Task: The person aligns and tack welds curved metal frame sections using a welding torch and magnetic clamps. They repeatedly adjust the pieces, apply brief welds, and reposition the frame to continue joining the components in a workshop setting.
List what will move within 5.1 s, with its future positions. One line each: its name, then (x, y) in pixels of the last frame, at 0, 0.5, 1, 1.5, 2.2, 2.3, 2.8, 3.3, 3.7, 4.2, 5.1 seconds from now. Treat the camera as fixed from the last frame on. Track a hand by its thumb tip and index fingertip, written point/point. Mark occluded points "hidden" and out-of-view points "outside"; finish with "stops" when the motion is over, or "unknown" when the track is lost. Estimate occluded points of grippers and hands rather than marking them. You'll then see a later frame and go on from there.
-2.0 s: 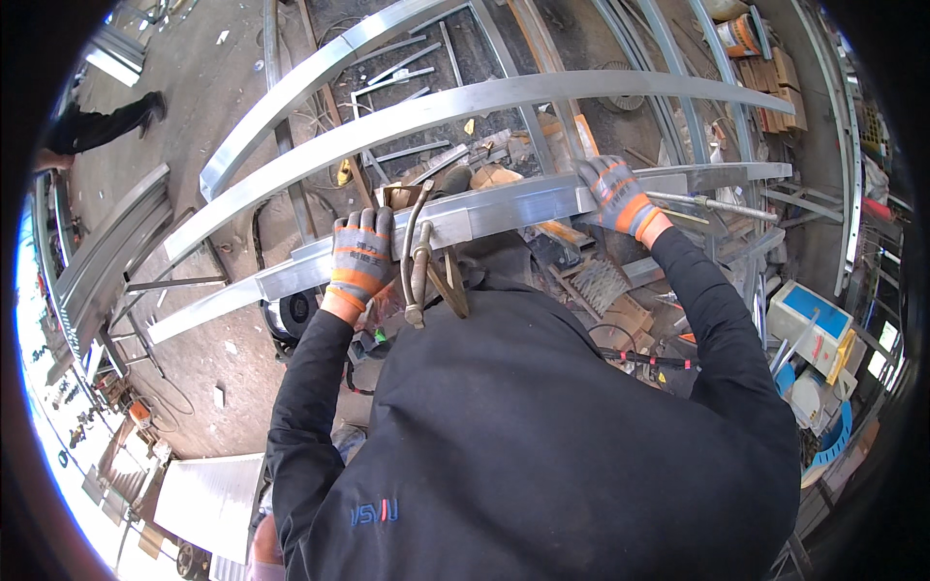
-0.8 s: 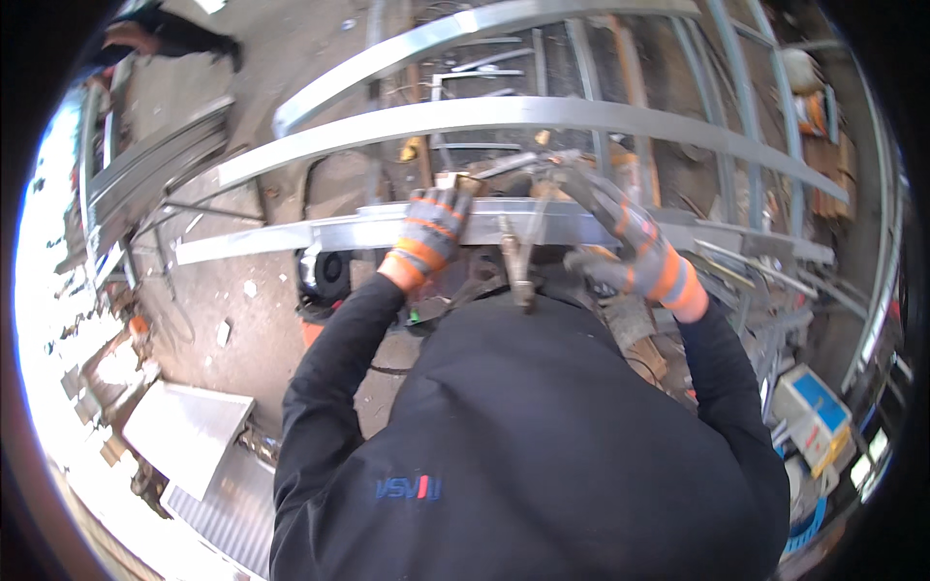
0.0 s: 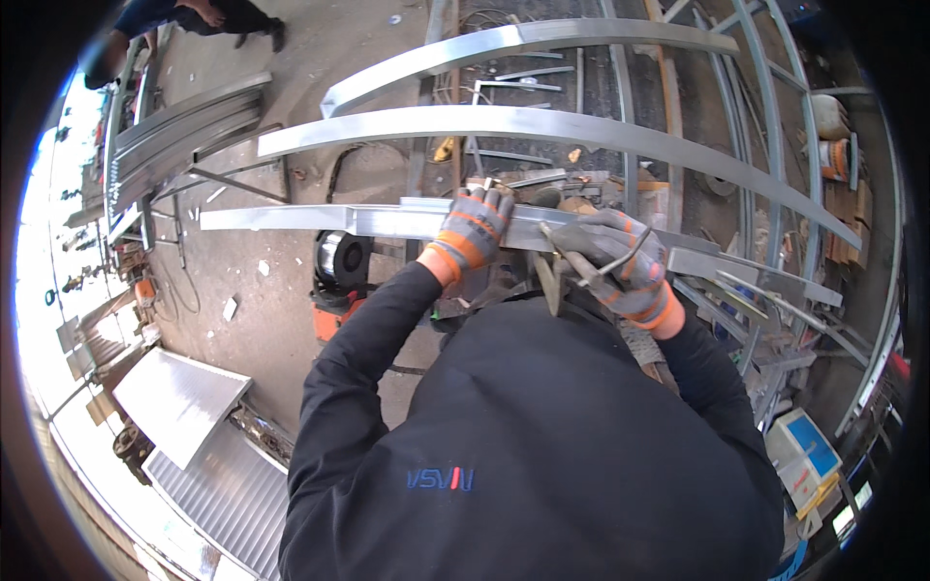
brass-coloured C-clamp: (559, 273) (537, 268) (532, 266) (532, 266) (532, 266) (532, 266) (532, 266) (547, 262) (557, 278) (538, 250) (567, 293)
left hand: (499, 228)/(504, 201) (507, 234)/(500, 201) (505, 235)/(500, 206) (488, 251)/(499, 195) (487, 244)/(511, 199) (488, 244)/(513, 199) (483, 238)/(511, 194) (543, 264)/(551, 179) (549, 266)/(560, 230) (544, 239)/(554, 236) (538, 292)/(574, 267)
right hand: (571, 271)/(559, 241) (571, 273)/(561, 211) (661, 276)/(669, 221) (665, 274)/(667, 226) (660, 271)/(667, 223) (648, 271)/(659, 218) (645, 269)/(650, 223) (646, 266)/(649, 223) (644, 265)/(650, 221) (639, 268)/(651, 221) (647, 265)/(651, 219)

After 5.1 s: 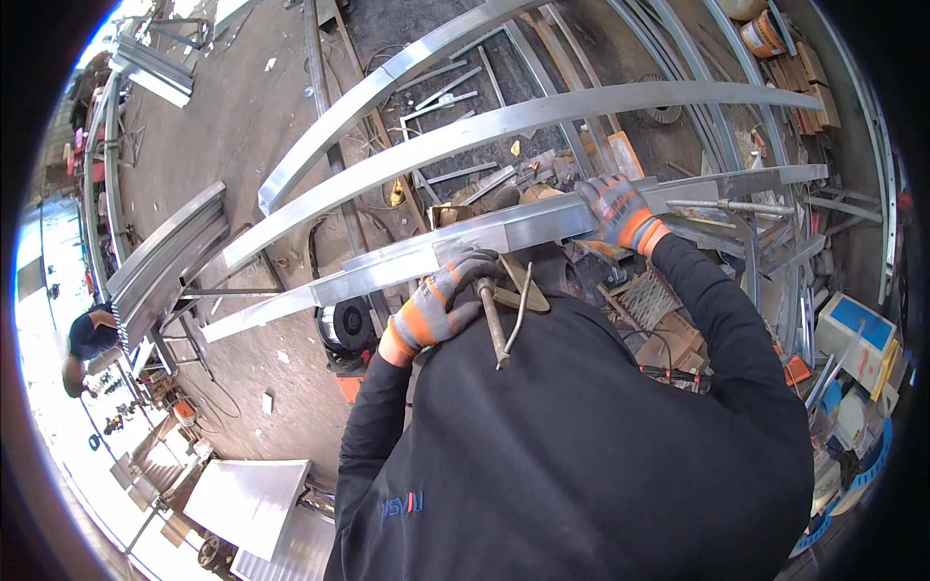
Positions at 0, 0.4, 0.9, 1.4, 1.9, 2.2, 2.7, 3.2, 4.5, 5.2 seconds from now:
brass-coloured C-clamp: (509, 290) (520, 292) (505, 279) (494, 281) stops
left hand: (472, 301)/(495, 267) (491, 349)/(514, 294) (469, 307)/(485, 270) (427, 303)/(437, 244) (465, 324)/(442, 328) (477, 333)/(436, 327) (457, 328)/(432, 280) (445, 312)/(444, 284) (449, 300)/(426, 266) (411, 305)/(422, 222)

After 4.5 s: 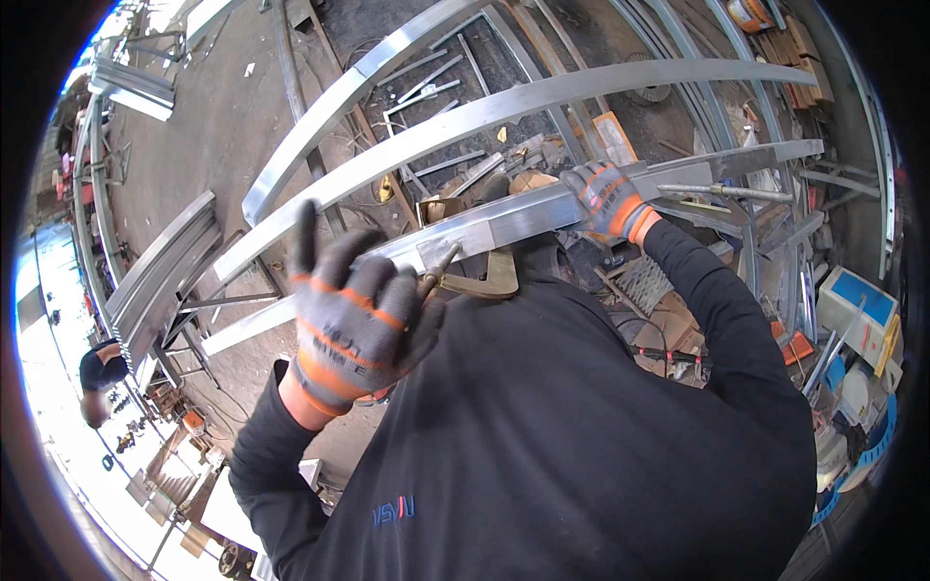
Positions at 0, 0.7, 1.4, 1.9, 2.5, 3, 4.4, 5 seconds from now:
brass-coloured C-clamp: (477, 285) (471, 289) (479, 294) (480, 294) (480, 287) (481, 283) (495, 290) (501, 298)
left hand: (429, 312)/(402, 280) (390, 320)/(391, 238) (407, 369)/(446, 371) (438, 367)/(387, 294) (397, 344)/(426, 331) (432, 329)/(437, 283) (483, 378)/(482, 336) (472, 345)/(455, 273)

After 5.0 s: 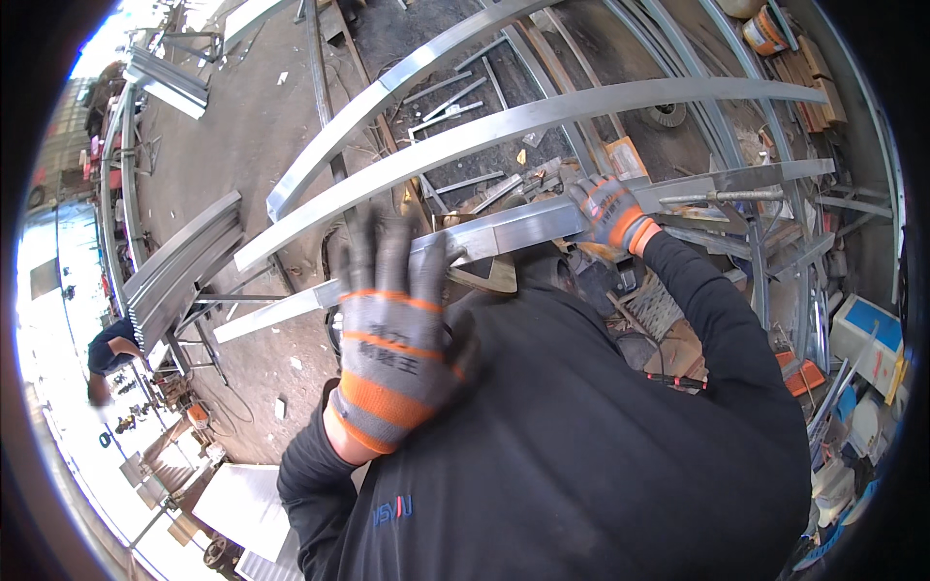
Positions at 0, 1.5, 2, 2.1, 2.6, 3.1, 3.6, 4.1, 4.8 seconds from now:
left hand: (459, 327)/(443, 251) (438, 310)/(413, 267) (405, 304)/(430, 279) (406, 305)/(433, 273) (454, 316)/(418, 256) (426, 349)/(354, 275) (451, 246)/(428, 281) (452, 267)/(415, 283) (439, 266)/(427, 223)

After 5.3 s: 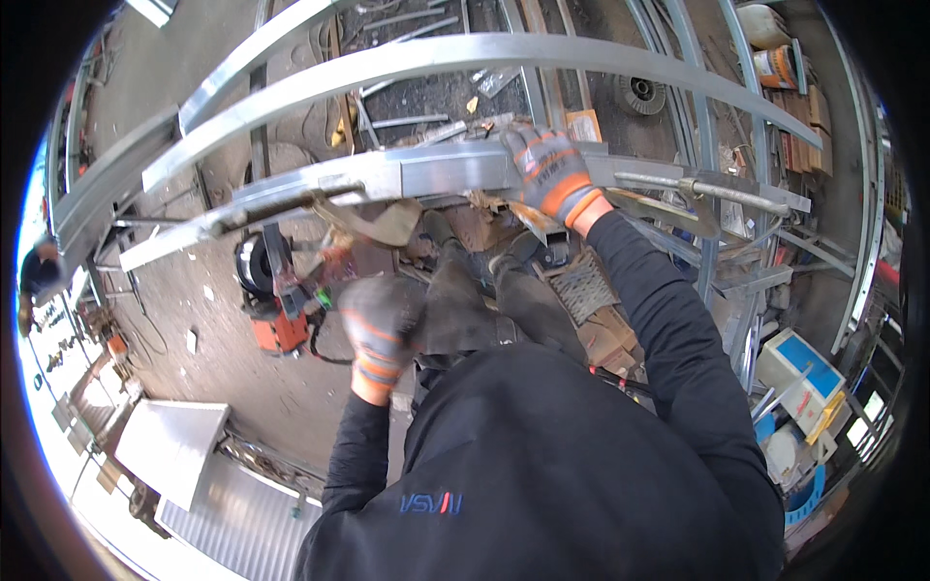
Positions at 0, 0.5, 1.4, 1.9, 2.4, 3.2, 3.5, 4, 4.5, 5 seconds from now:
left hand: (421, 300)/(407, 274) (448, 160)/(447, 123) (466, 168)/(459, 123) (467, 180)/(467, 142) (478, 186)/(478, 145) (478, 196)/(480, 156) (480, 197)/(480, 154) (498, 186)/(507, 143) (494, 182)/(500, 147) (505, 211)/(501, 200)
right hand: (515, 190)/(506, 133) (503, 180)/(503, 127) (521, 183)/(506, 133) (517, 183)/(510, 140) (512, 195)/(503, 146) (528, 213)/(519, 152) (527, 201)/(516, 149) (541, 185)/(530, 145) (541, 179)/(532, 147) (523, 150)/(504, 139)

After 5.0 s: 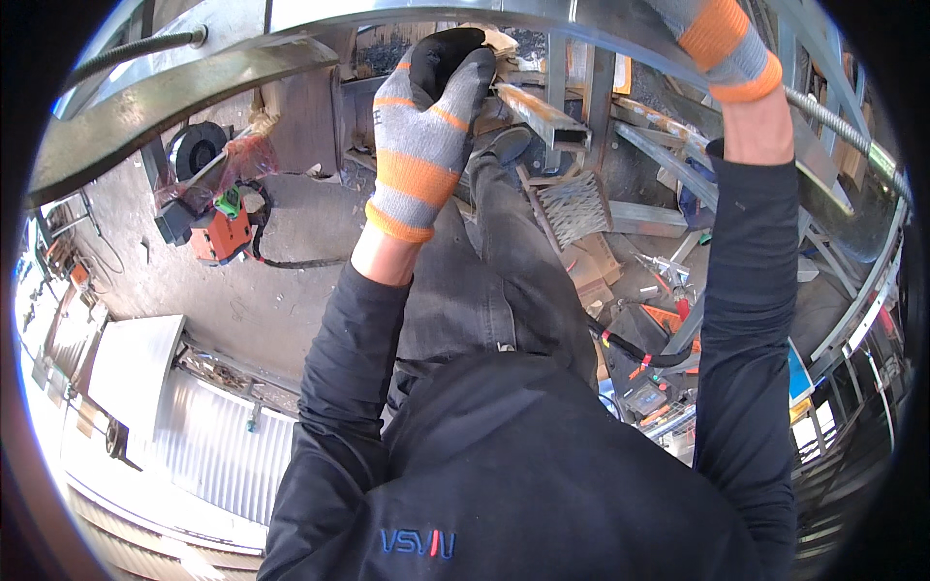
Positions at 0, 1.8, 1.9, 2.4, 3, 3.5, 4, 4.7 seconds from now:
left hand: (485, 67)/(481, 49) (417, 67)/(467, 76) (415, 83)/(465, 94) (416, 73)/(460, 73) (432, 67)/(470, 60) (419, 64)/(467, 66) (424, 70)/(462, 68) (434, 76)/(466, 74)

